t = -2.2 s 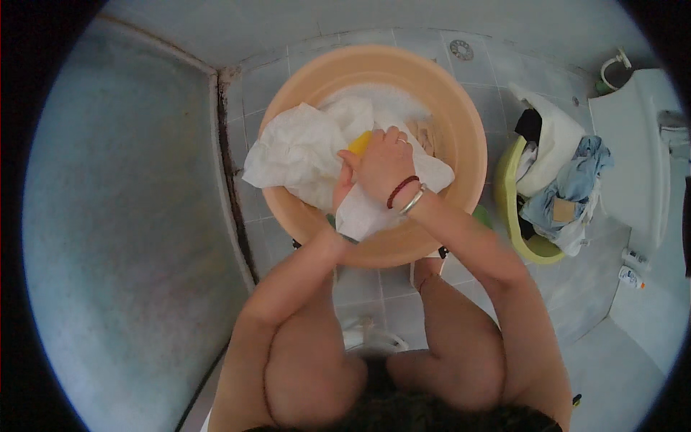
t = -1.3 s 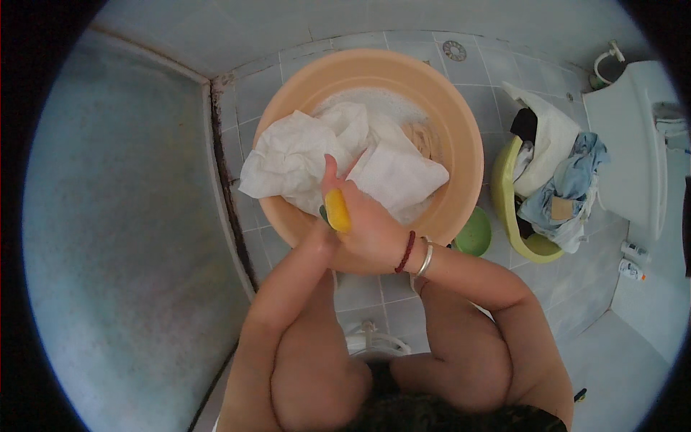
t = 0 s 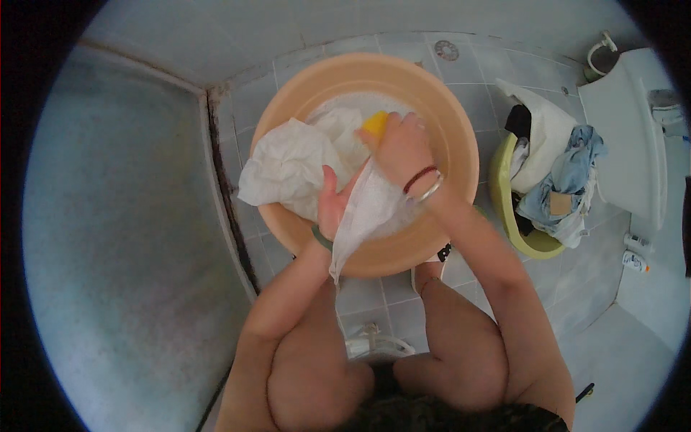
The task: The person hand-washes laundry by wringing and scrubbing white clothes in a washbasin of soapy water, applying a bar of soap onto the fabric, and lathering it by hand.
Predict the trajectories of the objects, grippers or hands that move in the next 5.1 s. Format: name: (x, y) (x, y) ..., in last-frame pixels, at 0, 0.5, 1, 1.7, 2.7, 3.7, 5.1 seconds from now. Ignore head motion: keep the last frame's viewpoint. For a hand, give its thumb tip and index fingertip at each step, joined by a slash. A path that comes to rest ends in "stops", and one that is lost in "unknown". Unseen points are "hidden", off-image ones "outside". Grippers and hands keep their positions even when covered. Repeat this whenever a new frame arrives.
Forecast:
white garment: (313, 162) (325, 164) (312, 164) (355, 179) (314, 160) (330, 161) (333, 162)
yellow soap bar: (375, 125) (375, 134) (374, 139) (415, 131) (413, 145) (489, 110) (471, 126)
left hand: (341, 163)/(384, 161) (356, 166)/(383, 162) (337, 163)/(370, 161) (320, 155)/(376, 158) (331, 142)/(402, 163) (374, 206)/(394, 188) (386, 184)/(382, 165)
right hand: (361, 142)/(393, 128) (355, 153)/(388, 137) (354, 158)/(383, 145) (392, 144)/(402, 128) (391, 155)/(397, 151) (466, 118)/(474, 111) (445, 131)/(468, 129)

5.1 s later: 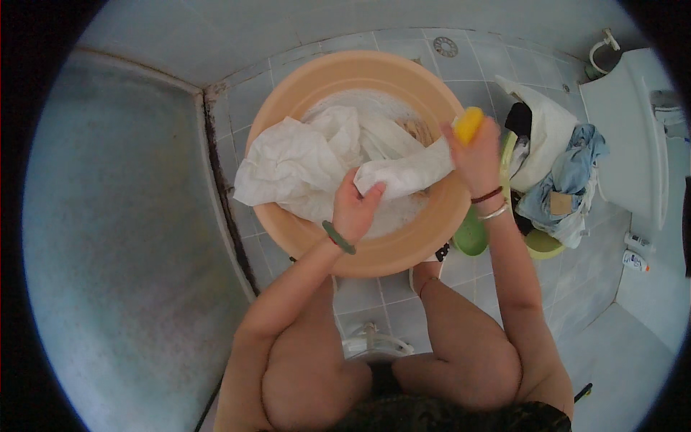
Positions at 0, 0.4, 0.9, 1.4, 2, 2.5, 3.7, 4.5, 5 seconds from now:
white garment: (327, 162) (324, 164) (317, 162) (320, 159) (321, 156) (316, 158) (293, 161) (297, 165) (319, 163)
yellow soap bar: (468, 125) (374, 164) (349, 189) (376, 168) (325, 219) (340, 181) (465, 229) stops
left hand: (380, 185)/(377, 165) (382, 220)/(388, 200) (379, 229)/(387, 188) (331, 184)/(374, 180) (315, 197)/(352, 166) (332, 170)/(371, 154) (361, 170)/(367, 160) (348, 172)/(375, 169) (343, 166)/(369, 172)
right hand: (441, 130)/(464, 128) (353, 190)/(387, 166) (335, 199)/(365, 172) (360, 188)/(382, 168) (321, 236)/(333, 199) (328, 199)/(355, 167) (463, 216)/(471, 203) (330, 164)/(339, 161) (385, 125)/(395, 127)

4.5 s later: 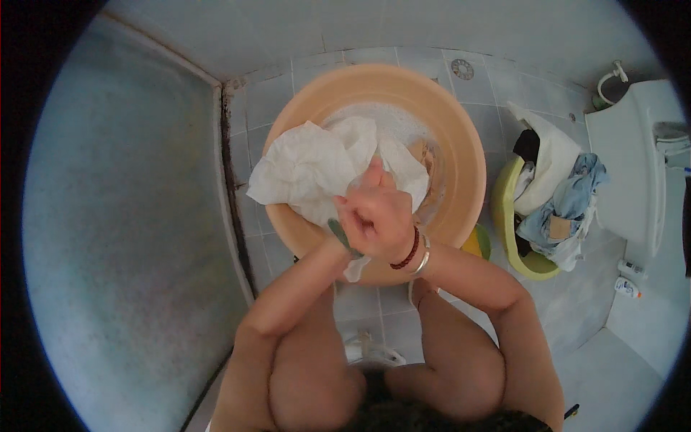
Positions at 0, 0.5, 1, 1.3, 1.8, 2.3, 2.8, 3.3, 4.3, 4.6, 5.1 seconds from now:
white garment: (329, 167) (351, 168) (362, 162) (366, 155) (346, 169) (316, 177) (325, 175) (300, 189) (292, 228) (285, 233) (257, 255)
left hand: (376, 181)/(401, 181) (375, 175)/(396, 183) (398, 195)/(405, 181) (382, 181)/(386, 185) (371, 185)/(397, 195) (405, 182)/(405, 178) (401, 177)/(409, 182) (425, 91)/(441, 128) (440, 110)/(456, 126) (452, 145)/(456, 138) (400, 139)/(425, 114)
right hand: (365, 170)/(375, 169) (419, 141)/(427, 144) (401, 206)/(423, 166) (394, 223)/(397, 200) (380, 213)/(383, 211) (430, 171)/(429, 168) (415, 174)/(417, 179) (428, 103)/(431, 99) (470, 96)/(467, 95) (479, 98)/(477, 98) (405, 134)/(420, 130)

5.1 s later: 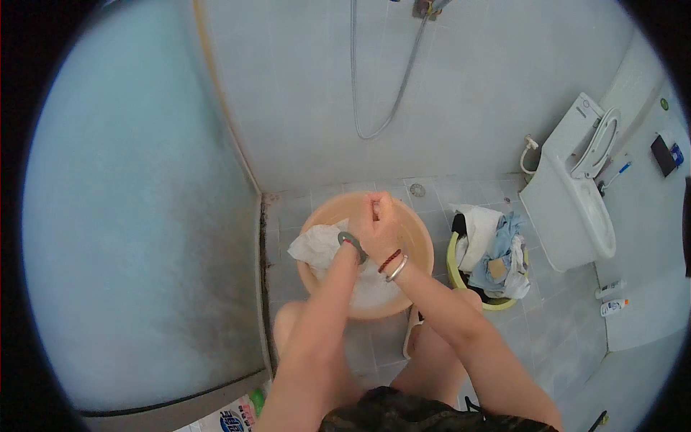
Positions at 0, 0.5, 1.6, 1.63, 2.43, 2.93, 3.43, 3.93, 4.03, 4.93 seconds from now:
white garment: (324, 246) (339, 247) (334, 244) (336, 243) (337, 241) (334, 236) (347, 238) (387, 215) (380, 204) (387, 221)
left hand: (382, 201)/(390, 198) (385, 191)/(395, 196) (382, 187)/(395, 195) (387, 190)/(398, 195) (395, 218)/(386, 224) (363, 209)/(380, 228) (396, 218)/(398, 223) (380, 189)/(385, 198) (384, 194)/(382, 197) (355, 181)/(384, 202)
right hand: (382, 189)/(385, 191) (398, 183)/(400, 186) (401, 172)/(406, 189) (398, 174)/(406, 191) (381, 210)/(383, 220) (383, 204)/(382, 221) (404, 192)/(407, 193) (386, 200)/(382, 201) (383, 212)/(381, 210) (399, 182)/(399, 201)

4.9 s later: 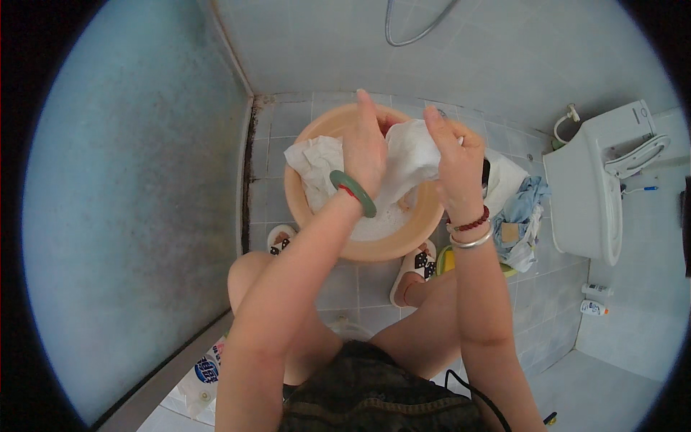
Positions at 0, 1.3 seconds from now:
left hand: (363, 95)/(400, 131) (395, 112)/(393, 146)
right hand: (434, 111)/(427, 138) (425, 108)/(425, 117)

